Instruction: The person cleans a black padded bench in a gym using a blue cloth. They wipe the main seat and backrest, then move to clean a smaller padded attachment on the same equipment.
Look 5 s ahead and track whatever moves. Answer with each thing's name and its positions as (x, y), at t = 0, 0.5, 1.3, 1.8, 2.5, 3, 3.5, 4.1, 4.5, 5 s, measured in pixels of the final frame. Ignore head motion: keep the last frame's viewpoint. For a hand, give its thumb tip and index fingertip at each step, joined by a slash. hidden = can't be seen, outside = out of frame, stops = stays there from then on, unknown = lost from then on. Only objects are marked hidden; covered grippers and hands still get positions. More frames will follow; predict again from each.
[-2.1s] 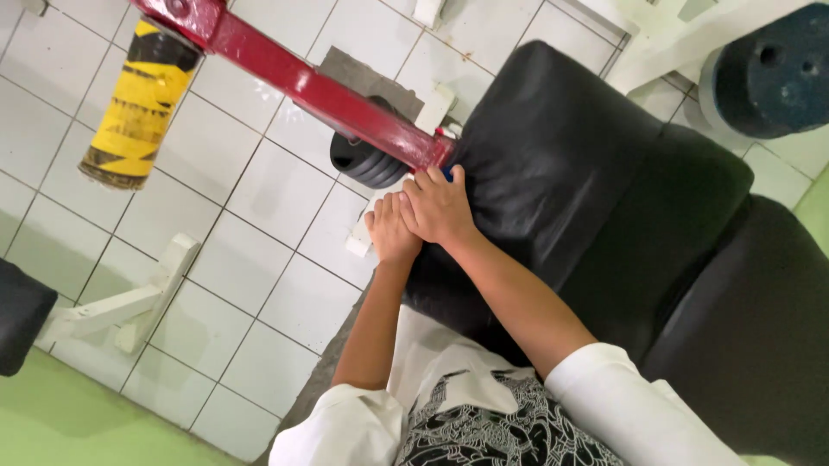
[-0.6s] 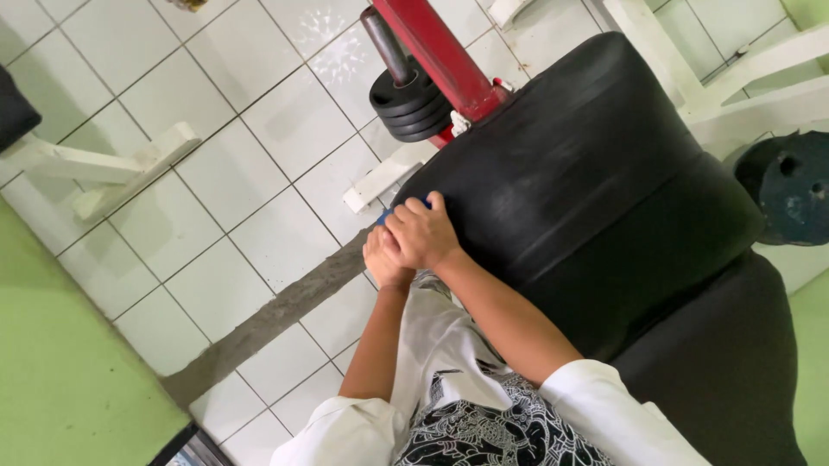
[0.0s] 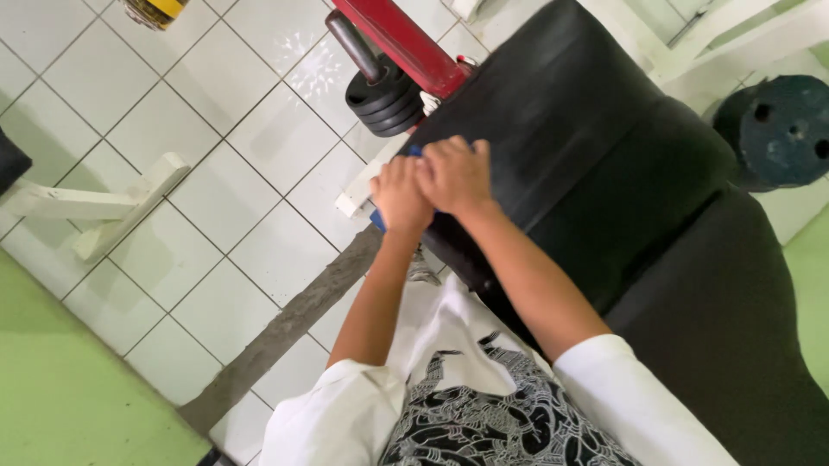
blue cloth: (414, 153) (532, 199) (528, 85) (526, 25) (532, 199) (518, 228) (520, 225) (519, 226) (567, 216) (554, 227)
left hand: (424, 169)/(420, 173) (521, 216)/(516, 193) (530, 36)/(530, 6) (516, 52)/(510, 46) (521, 232)/(519, 203) (483, 251)/(535, 194) (488, 242)/(535, 194) (487, 244)/(534, 194) (531, 217)/(580, 185) (506, 258)/(548, 219)
right hand: (422, 166)/(432, 165) (523, 217)/(526, 187) (534, 26)/outside (526, 25)/(536, 31) (525, 217)/(534, 210) (496, 263)/(537, 204) (505, 260)/(537, 201) (507, 261)/(535, 202) (568, 243)/(588, 189) (523, 281)/(552, 226)

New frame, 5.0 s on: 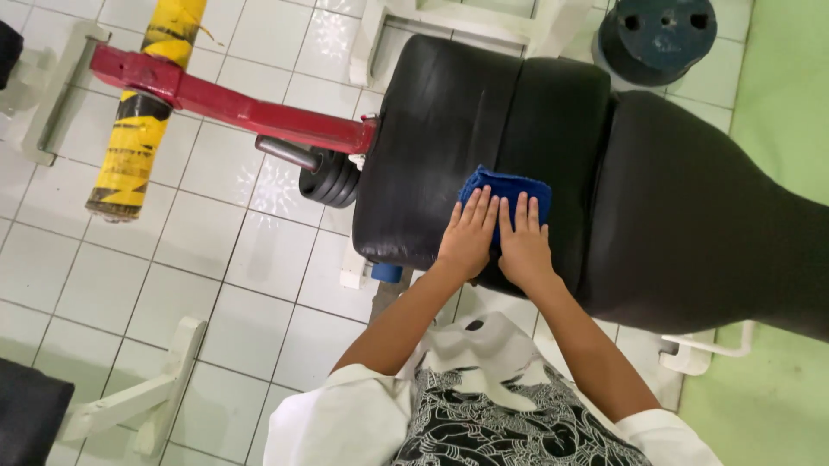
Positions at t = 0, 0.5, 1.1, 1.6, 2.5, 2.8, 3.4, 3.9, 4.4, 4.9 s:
blue cloth: (505, 198) (507, 142) (513, 214) (550, 191) (541, 126) (562, 68) (576, 90) (555, 217) (564, 266) (537, 233)
left hand: (484, 243)/(496, 195) (499, 198)/(498, 142) (497, 251)/(506, 219) (518, 237)/(552, 198) (526, 163)/(540, 128) (554, 88)/(566, 66) (568, 118)/(579, 98) (558, 248)/(559, 225) (576, 304)/(579, 277) (561, 282)/(549, 242)
right hand: (509, 254)/(504, 198) (504, 203)/(503, 140) (539, 244)/(514, 224) (566, 249)/(554, 202) (537, 174)/(547, 123) (561, 115)/(572, 62) (577, 143)/(588, 94) (566, 256)/(560, 217) (578, 292)/(567, 265) (575, 276)/(543, 233)

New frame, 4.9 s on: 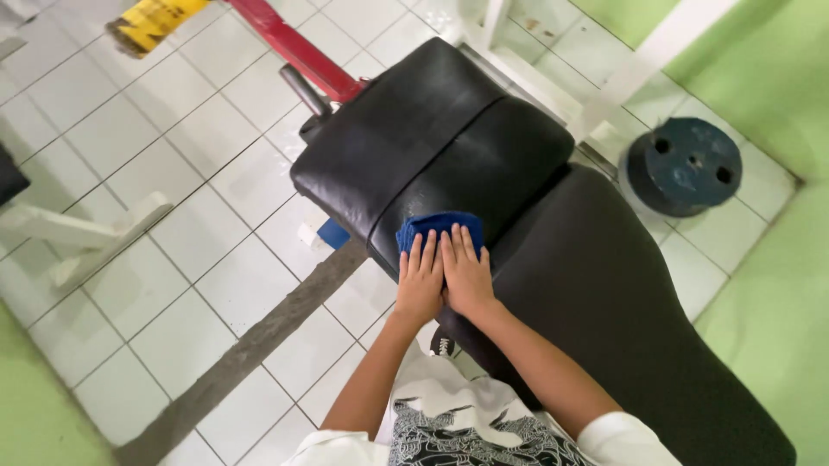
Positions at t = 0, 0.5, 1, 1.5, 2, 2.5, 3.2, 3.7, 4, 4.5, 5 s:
blue cloth: (440, 233) (430, 221) (490, 294) (517, 322) (487, 280) (490, 306) (528, 364) (459, 313) (468, 317) (574, 353) (509, 234)
left hand: (440, 288)/(444, 243) (446, 258)/(438, 229) (508, 324)/(495, 300) (532, 340)/(512, 321) (490, 298)/(473, 285) (504, 324)/(490, 309) (540, 381)/(519, 368) (464, 328)/(445, 317) (483, 332)/(460, 322) (585, 371)/(577, 347) (517, 239)/(501, 238)
right hand: (455, 290)/(443, 233) (464, 250)/(435, 220) (522, 311)/(491, 292) (535, 337)/(516, 313) (485, 294)/(473, 282) (503, 317)/(486, 301) (542, 387)/(517, 370) (462, 330)/(447, 321) (484, 335)/(467, 325) (589, 368)/(579, 344) (512, 231)/(509, 228)

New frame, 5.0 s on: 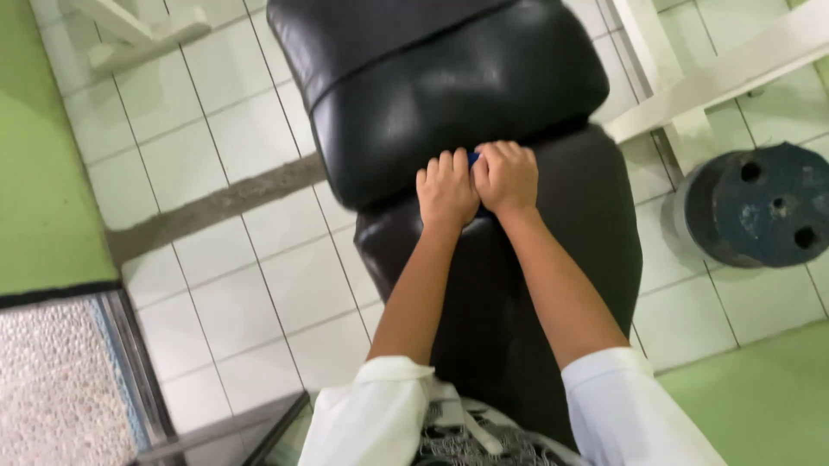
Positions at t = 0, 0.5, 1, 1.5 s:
blue cloth: (473, 160) (476, 169) (507, 333) (522, 275)
left hand: (477, 169)/(461, 161) (477, 175)/(462, 172) (506, 363)/(512, 330) (511, 297)/(522, 262)
right hand: (479, 159)/(478, 155) (481, 163)/(486, 171) (510, 363)/(516, 334) (513, 298)/(533, 268)

